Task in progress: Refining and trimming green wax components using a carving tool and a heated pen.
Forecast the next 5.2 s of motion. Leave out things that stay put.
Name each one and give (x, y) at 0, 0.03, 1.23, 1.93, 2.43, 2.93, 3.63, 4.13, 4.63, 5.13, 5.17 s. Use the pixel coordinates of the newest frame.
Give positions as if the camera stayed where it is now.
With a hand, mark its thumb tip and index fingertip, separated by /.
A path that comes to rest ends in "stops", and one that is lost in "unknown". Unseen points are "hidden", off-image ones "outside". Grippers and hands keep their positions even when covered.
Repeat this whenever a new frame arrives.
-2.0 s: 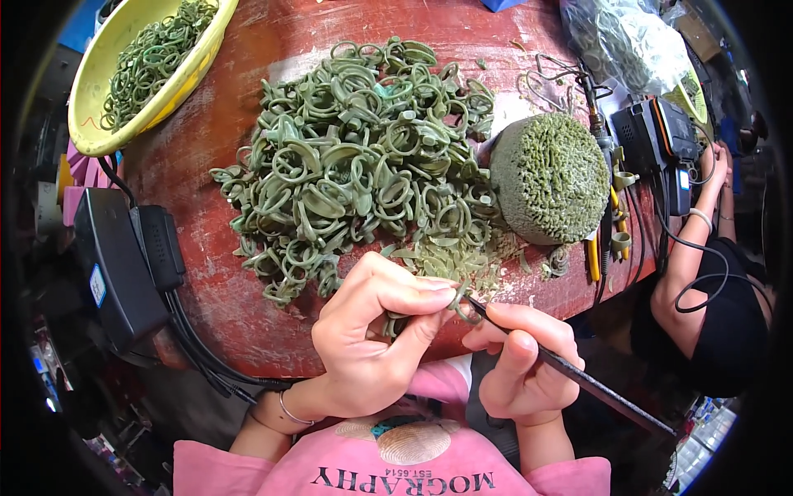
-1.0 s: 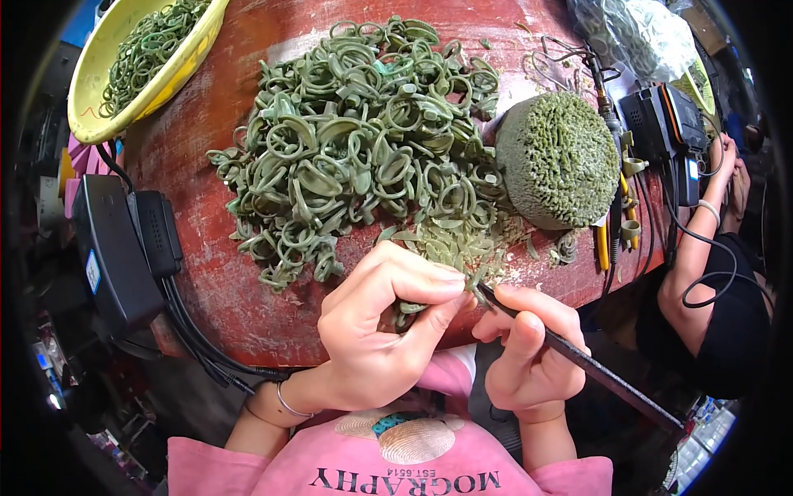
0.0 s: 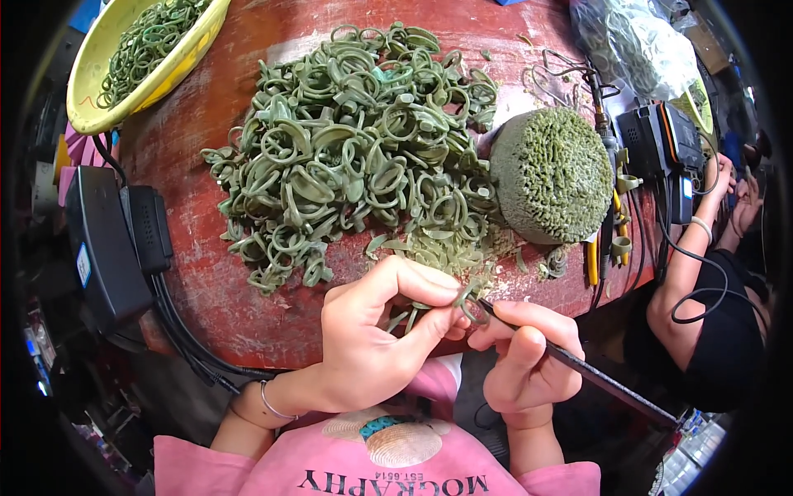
green wax ring: (470, 304) (470, 305) (469, 301) (466, 301) (466, 297) (470, 296) (472, 304) (474, 303) (487, 336) (482, 310) (482, 311)
flat dark metal carving tool: (576, 365) (575, 366) (537, 390) (560, 379) (537, 383) (580, 347) (555, 380) (574, 361) (599, 273) (586, 369) (585, 369)
small bunch of green wax rings: (406, 316) (405, 318) (399, 317) (396, 317) (401, 310) (403, 306) (408, 315) (409, 312) (426, 329) (410, 325) (410, 326)
left hand: (452, 302)/(446, 297) (451, 303)/(445, 297) (446, 303)/(438, 295) (449, 308)/(434, 294) (452, 307)/(439, 297) (458, 297)/(432, 293) (455, 303)/(449, 296) (456, 302)/(454, 292) (470, 323)/(482, 308) (459, 310)/(482, 284) (460, 310)/(483, 283)
right hand: (501, 332)/(507, 301) (499, 330)/(506, 301) (485, 358)/(496, 314) (484, 345)/(500, 319) (473, 330)/(483, 315) (537, 333)/(525, 316) (477, 339)/(489, 317) (501, 352)/(494, 335) (495, 280)/(487, 274) (545, 361)/(513, 336) (537, 362)/(513, 335)

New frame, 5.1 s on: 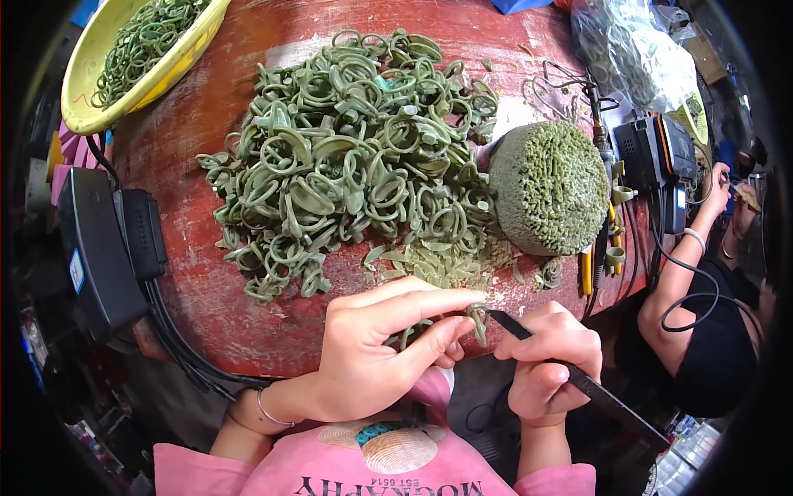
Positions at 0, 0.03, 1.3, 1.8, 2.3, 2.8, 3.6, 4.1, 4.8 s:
flat dark metal carving tool: (580, 379) (579, 379) (579, 371) (579, 369) (573, 353) (574, 352) (577, 354) (563, 375) (556, 376)
left hand: (455, 321)/(478, 296) (456, 320)/(480, 295) (451, 318)/(466, 293) (451, 319)/(456, 304) (450, 319)/(454, 305) (451, 316)/(453, 299) (453, 316)/(451, 295) (452, 318)/(448, 301) (451, 320)/(449, 302)
right hand: (541, 372)/(508, 347) (533, 373)/(509, 346) (540, 359)/(535, 327) (537, 351)/(529, 323) (535, 342)/(518, 320) (532, 330)/(510, 313) (539, 348)/(509, 320) (510, 356)/(509, 319) (514, 352)/(511, 319)

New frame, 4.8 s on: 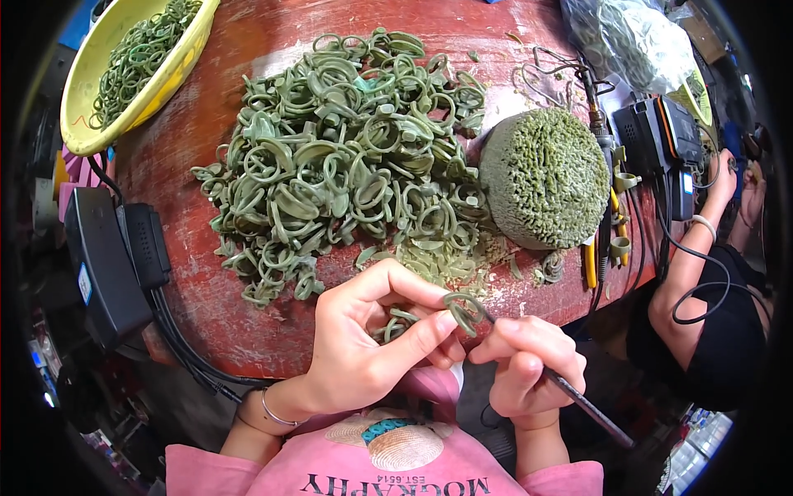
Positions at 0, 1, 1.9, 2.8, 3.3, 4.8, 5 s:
green wax ring: (463, 312) (464, 320) (470, 316) (476, 328) (477, 335) (459, 317) (463, 316)
flat dark metal carving tool: (554, 377) (554, 378) (565, 386) (562, 378) (552, 399) (620, 313) (590, 322)
heated wax pen: (602, 134) (602, 134) (602, 134) (602, 134) (602, 134) (635, 204) (595, 257)
small bunch of green wax rings: (396, 325) (395, 335) (399, 334) (397, 341) hidden (394, 317) (396, 316)
left hand: (444, 320)/(442, 301) (442, 325)/(443, 305) (446, 321)/(447, 306) (454, 320)/(465, 299) (457, 325)/(474, 303) (446, 315)/(445, 276) (448, 315)/(451, 287)
right hand: (510, 352)/(506, 317) (517, 365)/(508, 322) (514, 366)/(511, 341) (518, 355)/(509, 338) (508, 405)/(500, 388) (619, 233)/(639, 203) (563, 279)/(594, 271)

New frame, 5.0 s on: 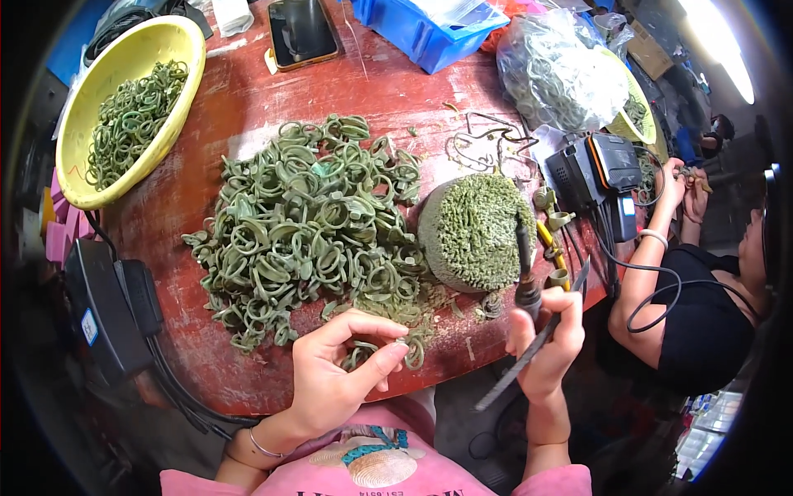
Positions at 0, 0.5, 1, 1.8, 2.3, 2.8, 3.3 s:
flat dark metal carving tool: (535, 346) (519, 356) (504, 396) stops
heated wax pen: (528, 291) (507, 309) (482, 366) (470, 364) stops
right hand: (505, 313)/(534, 302) (487, 330)/(521, 321) (457, 392)/(491, 363) (450, 393)/(483, 359) (449, 393)/(482, 359) unknown

